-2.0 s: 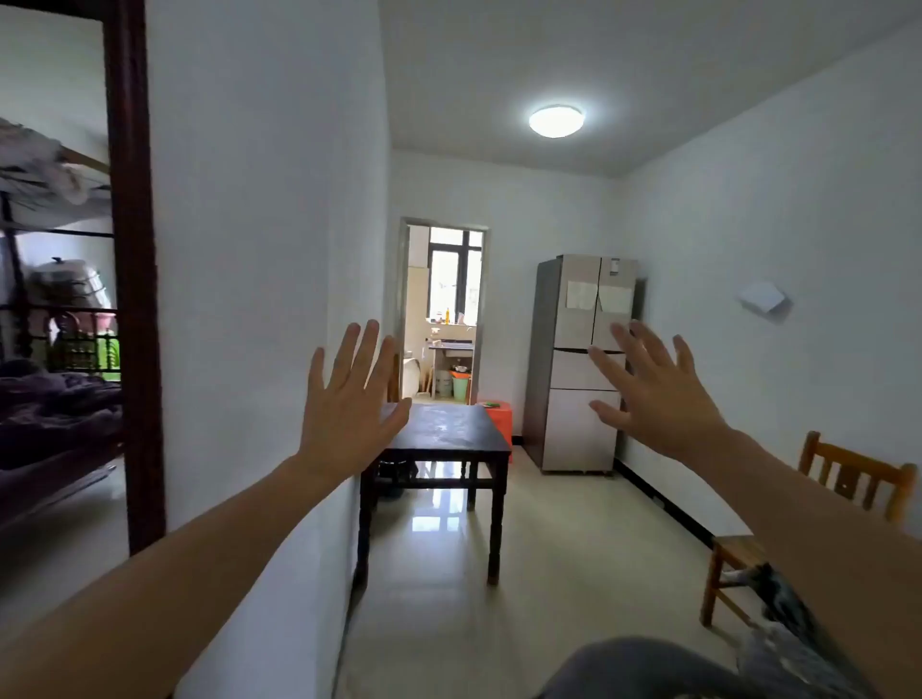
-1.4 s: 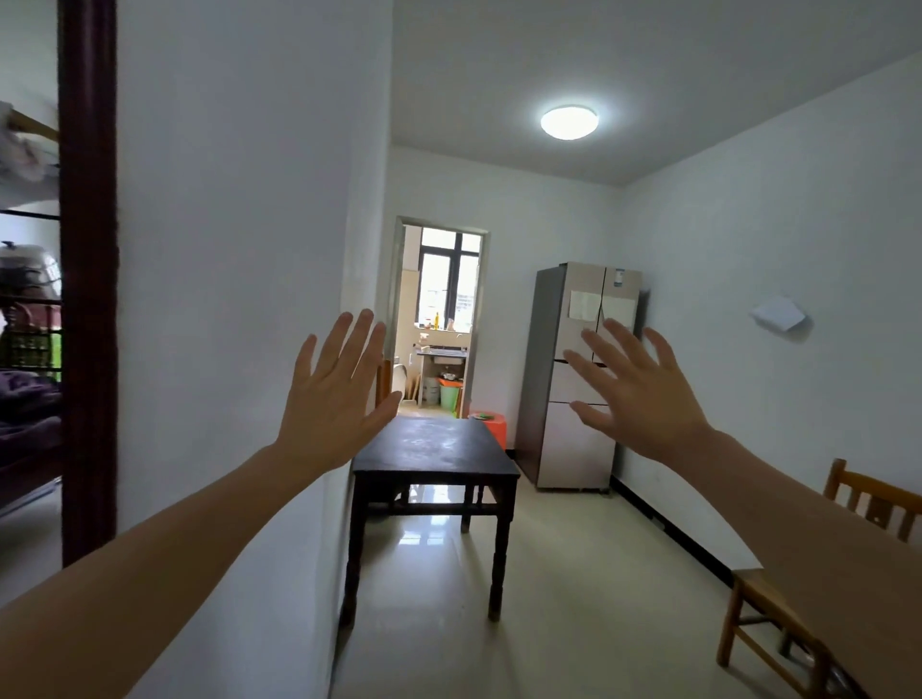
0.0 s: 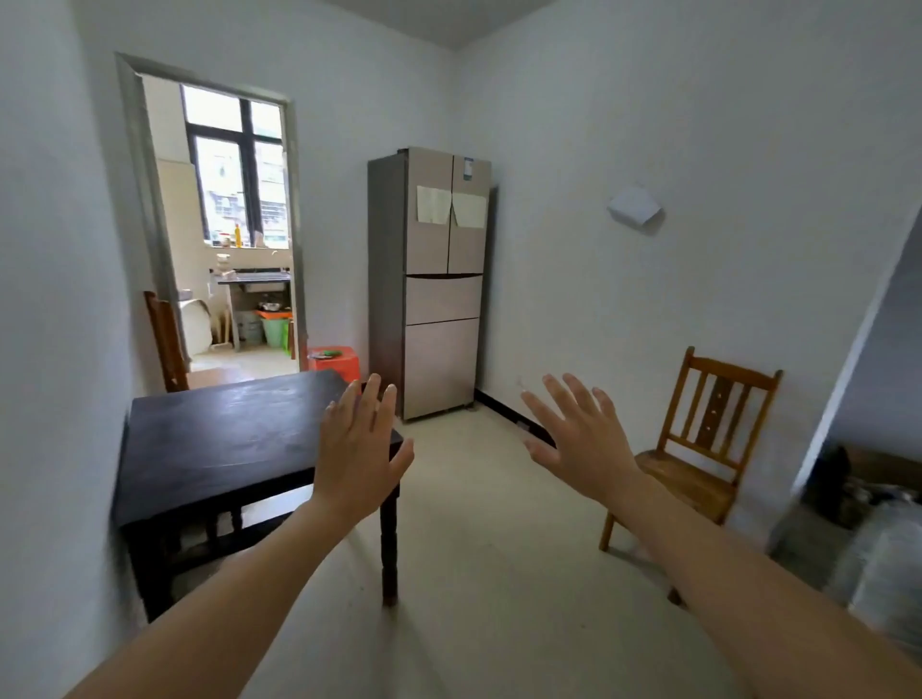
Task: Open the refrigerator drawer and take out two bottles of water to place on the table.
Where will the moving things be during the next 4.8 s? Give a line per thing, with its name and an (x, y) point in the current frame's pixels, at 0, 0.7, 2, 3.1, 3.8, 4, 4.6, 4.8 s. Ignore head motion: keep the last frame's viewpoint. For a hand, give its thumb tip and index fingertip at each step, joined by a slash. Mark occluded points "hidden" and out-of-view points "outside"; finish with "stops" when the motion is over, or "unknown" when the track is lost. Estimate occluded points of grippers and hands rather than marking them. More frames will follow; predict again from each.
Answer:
left hand: (409, 438)/(387, 404) (482, 394)/(466, 382) (546, 331)/(533, 325) (517, 301)/(505, 300) (474, 297)/(460, 300) (464, 292)/(450, 294) (435, 289)/(425, 288) (427, 287)/(417, 286)
right hand: (527, 435)/(530, 391) (558, 416)/(558, 388) (593, 347)/(590, 328) (547, 306)/(545, 292) (498, 307)/(494, 293) (486, 301)/(483, 288) (456, 299)/(452, 290) (445, 297)/(442, 289)

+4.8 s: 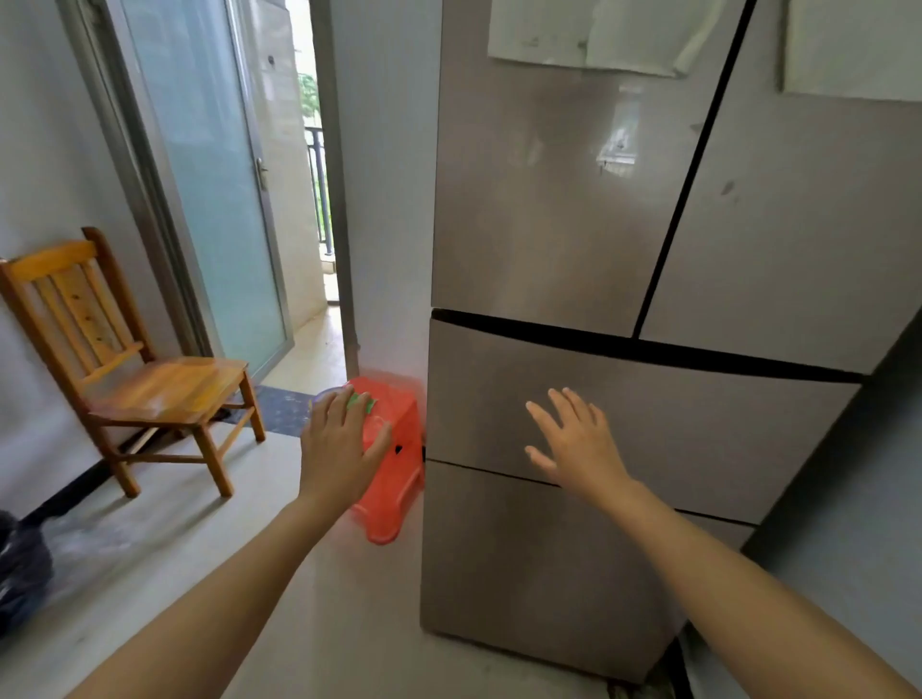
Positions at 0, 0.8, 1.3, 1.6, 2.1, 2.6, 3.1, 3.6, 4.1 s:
refrigerator middle door: (628, 425) (628, 425) (619, 429) (624, 447) (629, 493) (754, 646) (902, 666) outside outside
left hand: (384, 424)/(366, 395) (413, 353)/(409, 341) (448, 376)/(441, 362) (437, 406)/(439, 386) (480, 422)/(510, 423) outside/(825, 682) outside/(836, 652) (824, 609)/(825, 575) (744, 525)/(746, 511)
right hand: (536, 464)/(540, 415) (495, 370)/(509, 336) (489, 391)/(511, 346) (489, 406)/(510, 358) (553, 517)/(568, 449) outside outside outside outside

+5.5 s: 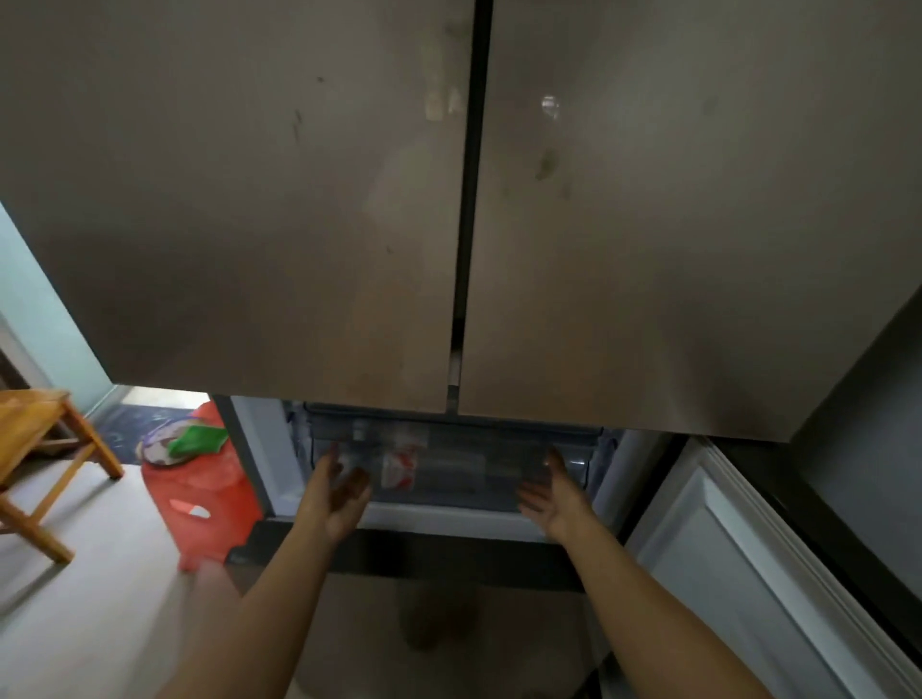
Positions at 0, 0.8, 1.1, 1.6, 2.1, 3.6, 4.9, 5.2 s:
clear plastic refrigerator drawer: (447, 468) (446, 467) (444, 476) (440, 526) (425, 643) (438, 666) stops
water bottle with red and white label: hidden hidden hidden (428, 465) (428, 465) (409, 522) (403, 500) (435, 507)
water bottle with red and white label: hidden hidden hidden (528, 487) (528, 487) (510, 541) (547, 497) (544, 499)
left hand: (340, 444)/(350, 447) (342, 425)/(357, 415) (340, 440)/(350, 442) (311, 518)/(319, 527) (259, 642)/(259, 681) (323, 577)/(327, 576) (412, 504)/(378, 485) (474, 516)/(439, 494)
right hand: (539, 451)/(530, 466) (543, 437)/(539, 437) (544, 455)/(538, 461) (553, 537)/(550, 542) (570, 675)/(575, 693) (511, 594)/(521, 535) (521, 545)/(568, 508) (525, 547)/(573, 511)

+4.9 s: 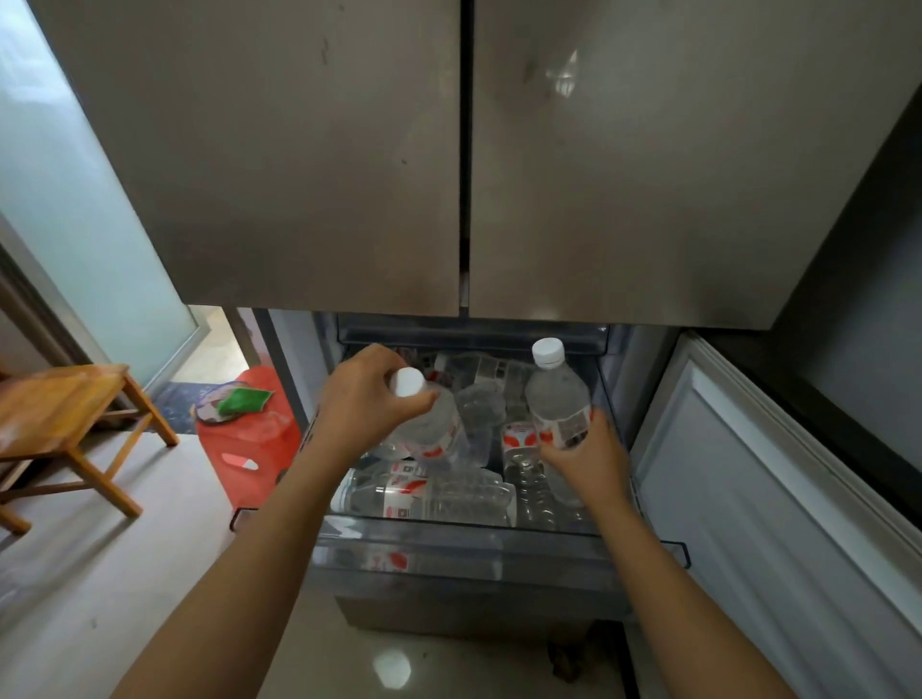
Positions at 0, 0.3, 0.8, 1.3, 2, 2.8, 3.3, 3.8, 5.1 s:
water bottle with red and white label: (429, 424) (458, 432) (441, 431) (335, 387) (177, 471) outside hidden hidden hidden
water bottle with red and white label: (560, 421) (558, 423) (554, 418) (542, 401) (390, 394) outside outside hidden hidden
left hand: (434, 388)/(405, 375) (488, 401)/(457, 383) (455, 407)/(438, 388) (259, 330)/(266, 330) outside unknown
right hand: (533, 440)/(575, 412) (536, 443)/(580, 415) (529, 444)/(575, 412) (513, 440)/(548, 382) (337, 466)/(355, 385) outside outside unknown

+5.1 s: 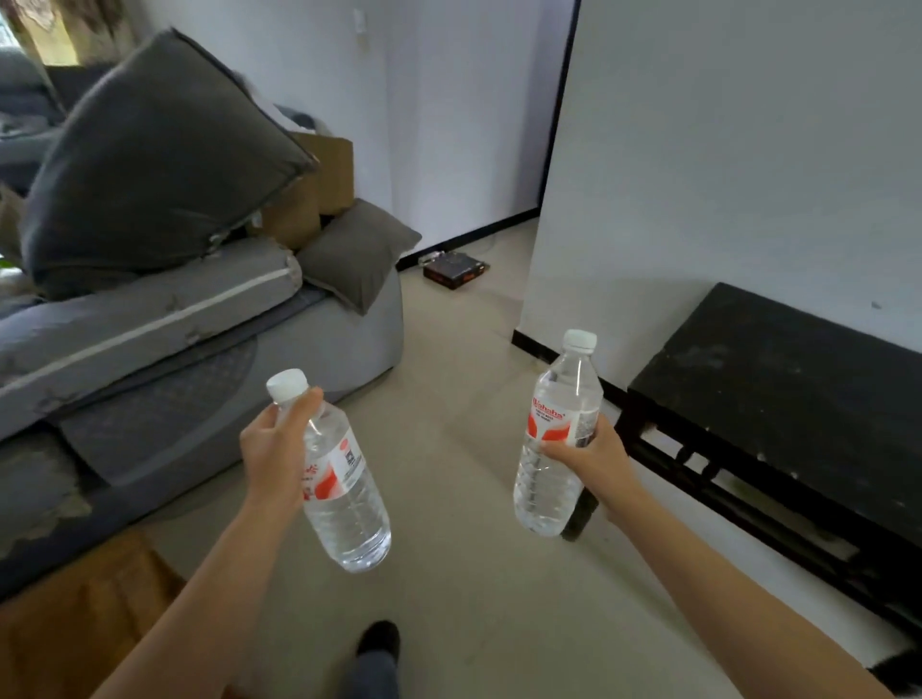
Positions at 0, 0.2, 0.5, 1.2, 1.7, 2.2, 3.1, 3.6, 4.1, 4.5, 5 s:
water bottle with red and white label: (333, 471) (334, 363) (392, 301) (471, 251) (498, 222) (588, 239) (758, 272) (793, 283) stops
water bottle with red and white label: (558, 432) (532, 356) (535, 302) (571, 237) (585, 218) (657, 256) (796, 308) (832, 292) (842, 297) (845, 288) (836, 288)
left hand: (321, 390)/(320, 399) (328, 297)/(327, 303) (391, 242)/(389, 250) (478, 209)/(476, 211) (507, 184)/(505, 188) (609, 202)/(604, 209) (792, 233)/(780, 242) (824, 253)/(810, 258) (809, 269)/(814, 263) stops
right hand: (532, 446)/(552, 413) (510, 365)/(529, 337) (511, 307)/(530, 283) (556, 239)/(571, 224) (573, 221)/(581, 208) (642, 255)/(657, 252) (775, 295)/(805, 318) (812, 282)/(838, 302) (822, 293)/(851, 302) (821, 286)/(859, 290) (810, 286)/(854, 298)

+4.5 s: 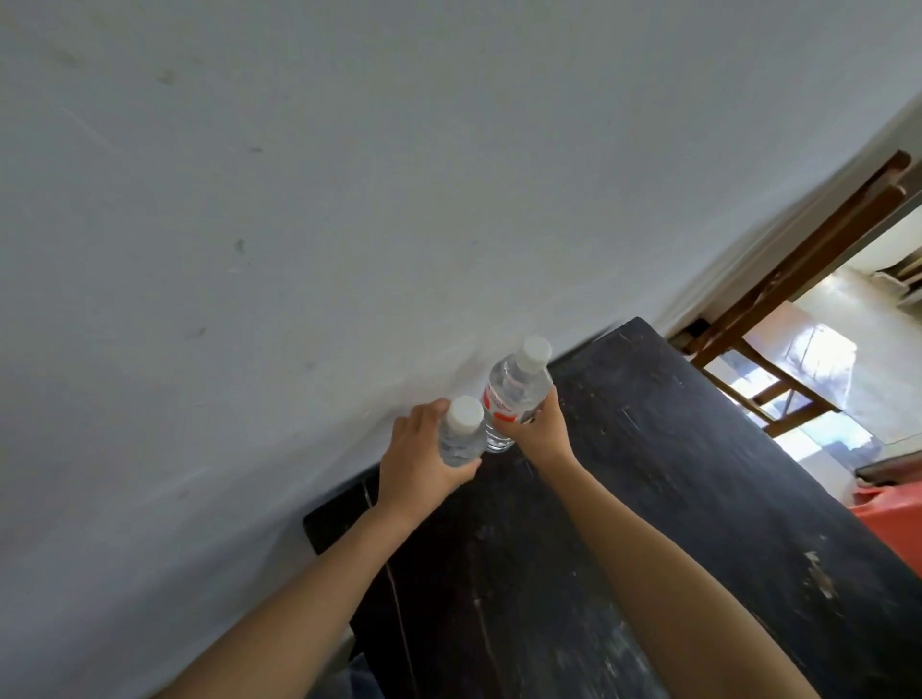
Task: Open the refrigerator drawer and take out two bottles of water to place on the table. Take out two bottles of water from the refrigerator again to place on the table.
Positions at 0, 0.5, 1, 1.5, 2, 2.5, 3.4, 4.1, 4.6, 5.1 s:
water bottle with red and white label: (461, 438) (452, 439) (445, 439) (441, 446) (441, 446) (441, 446) hidden hidden hidden hidden
water bottle with red and white label: (513, 396) (506, 408) (500, 411) (500, 411) (500, 411) (500, 411) hidden hidden hidden hidden
left hand: (478, 458)/(448, 403) (483, 454)/(448, 400) (464, 504)/(414, 432) (433, 603)/(393, 533) outside/(617, 633) outside unknown
right hand: (487, 422)/(524, 380) (489, 454)/(533, 400) (617, 555)/(662, 503) outside/(698, 660) outside unknown

